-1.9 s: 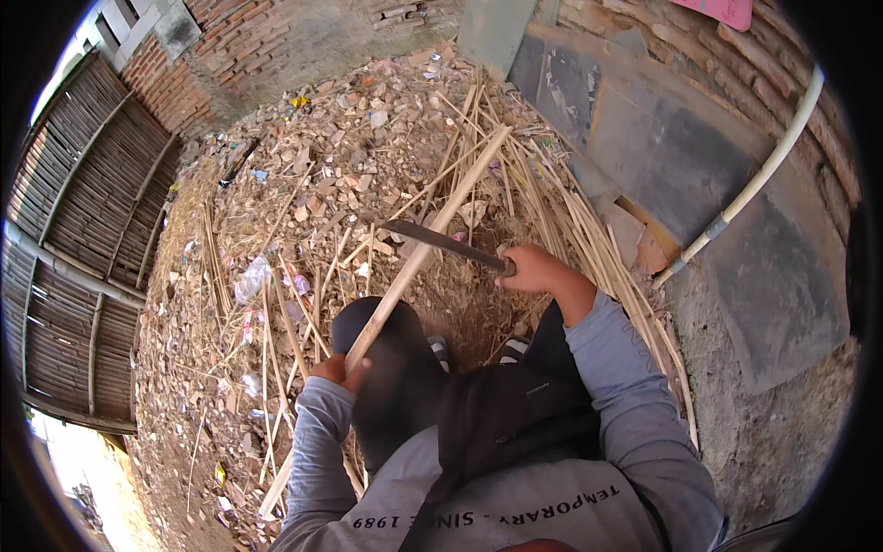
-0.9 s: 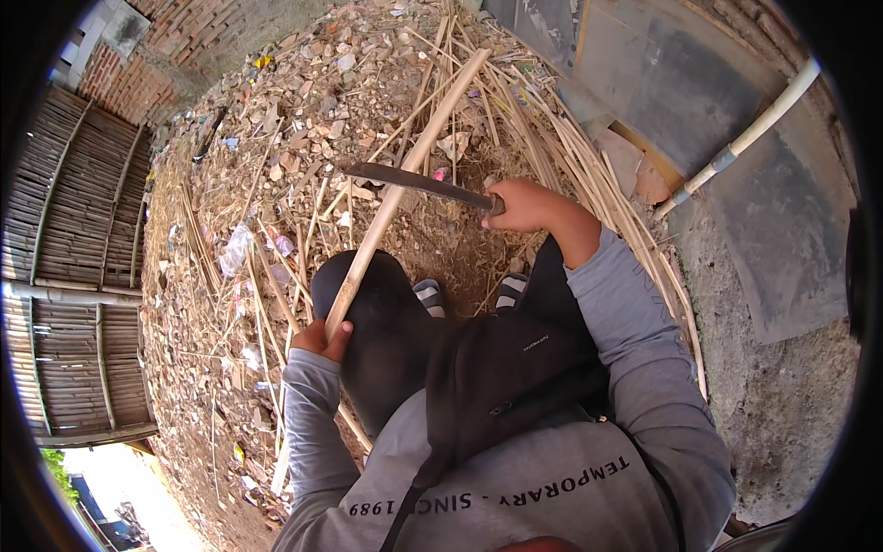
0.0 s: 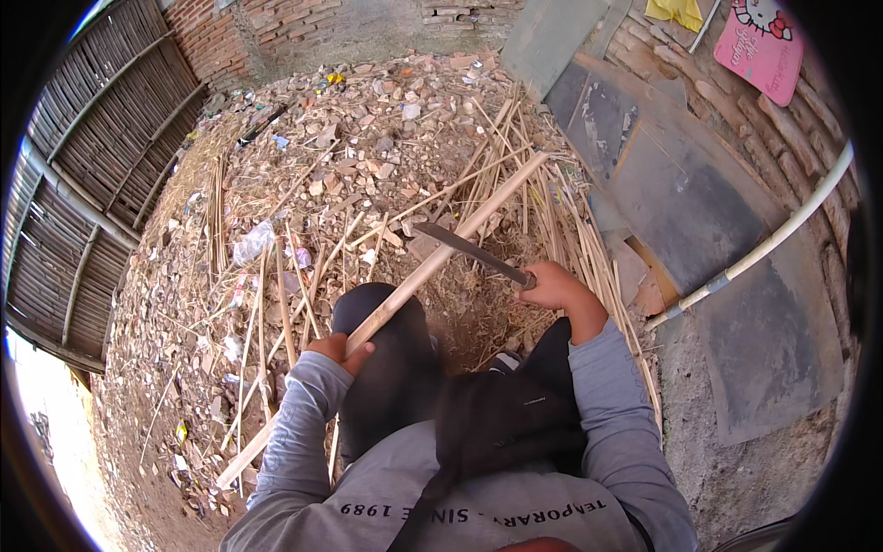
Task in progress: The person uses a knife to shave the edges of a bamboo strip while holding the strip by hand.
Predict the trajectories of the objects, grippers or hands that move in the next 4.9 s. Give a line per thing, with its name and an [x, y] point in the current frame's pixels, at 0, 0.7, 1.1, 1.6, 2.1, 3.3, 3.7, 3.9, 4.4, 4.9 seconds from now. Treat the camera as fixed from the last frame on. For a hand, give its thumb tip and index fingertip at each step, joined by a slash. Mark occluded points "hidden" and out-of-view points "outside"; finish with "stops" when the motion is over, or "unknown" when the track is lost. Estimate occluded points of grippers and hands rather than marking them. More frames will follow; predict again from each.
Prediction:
long dark-bladed knife: [476, 251] [456, 278] [462, 265] [460, 267] [467, 254] stops
right hand: [518, 296]/[522, 286] [506, 309]/[505, 287] [506, 305]/[509, 288] [504, 305]/[509, 289] [508, 297]/[515, 284] stops

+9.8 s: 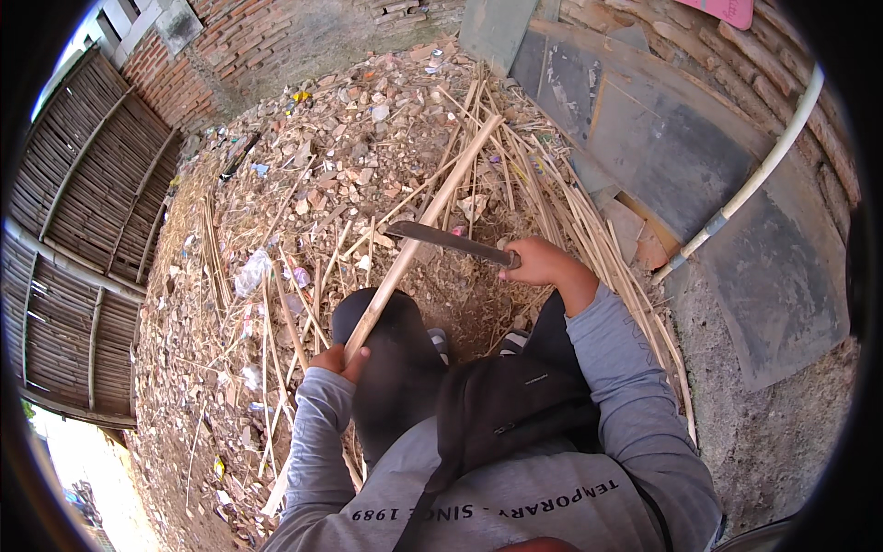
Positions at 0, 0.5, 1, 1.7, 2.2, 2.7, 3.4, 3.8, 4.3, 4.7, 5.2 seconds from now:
long dark-bladed knife: [454, 241] [453, 242] [452, 242] [453, 243] [451, 238] [448, 250] [463, 228] [466, 223] [457, 240] [458, 236] [470, 220]
right hand: [503, 279]/[506, 263] [502, 279]/[508, 263] [502, 280]/[508, 263] [501, 283]/[508, 266] [503, 270]/[503, 256] [507, 280]/[505, 260] [512, 271]/[515, 256] [514, 267]/[517, 253] [510, 274]/[513, 263] [510, 274]/[513, 261] [516, 261]/[521, 251]

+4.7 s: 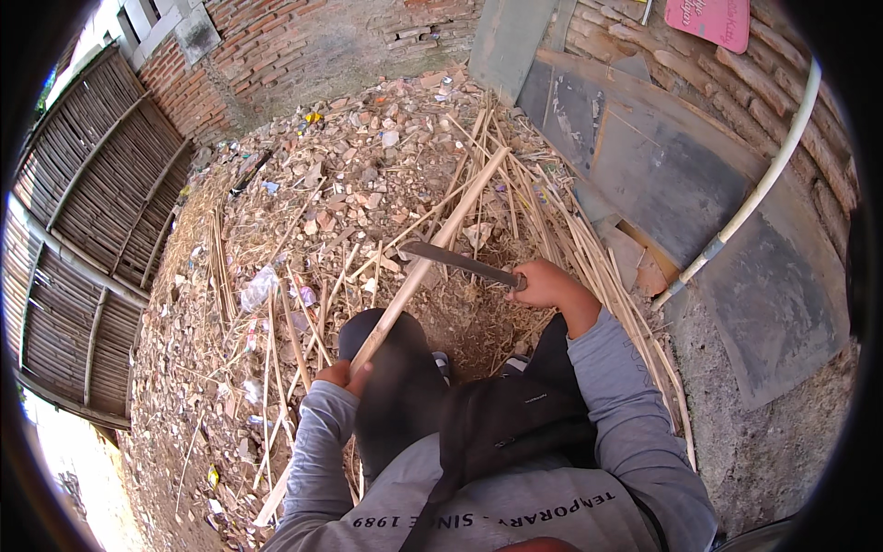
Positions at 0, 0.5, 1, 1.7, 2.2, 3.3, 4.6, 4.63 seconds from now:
long dark-bladed knife: [464, 262] [475, 247] [467, 256] [462, 262] [463, 262] [461, 262] [470, 252] [474, 247]

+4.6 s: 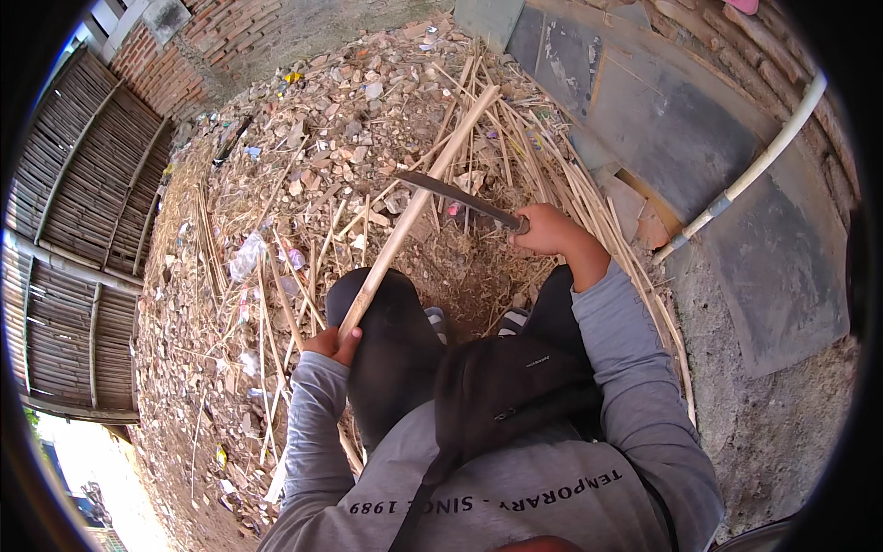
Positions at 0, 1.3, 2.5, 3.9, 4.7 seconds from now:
long dark-bladed knife: [464, 197] [452, 215] [446, 222] [455, 202] [456, 201]

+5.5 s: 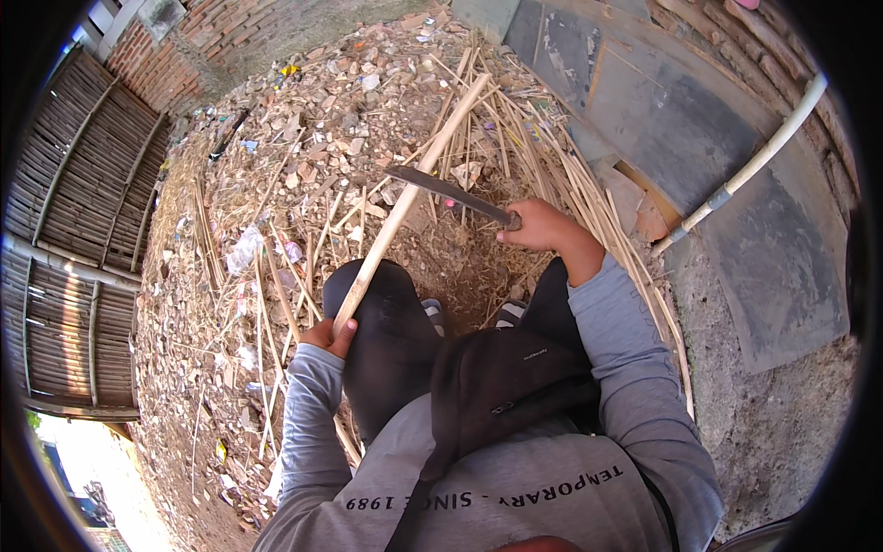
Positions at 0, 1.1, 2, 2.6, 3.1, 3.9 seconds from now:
right hand: [501, 239]/[511, 226] [501, 243]/[505, 223] [499, 245]/[504, 224] [499, 245]/[503, 225] [500, 246]/[504, 225] [513, 220]/[513, 194]

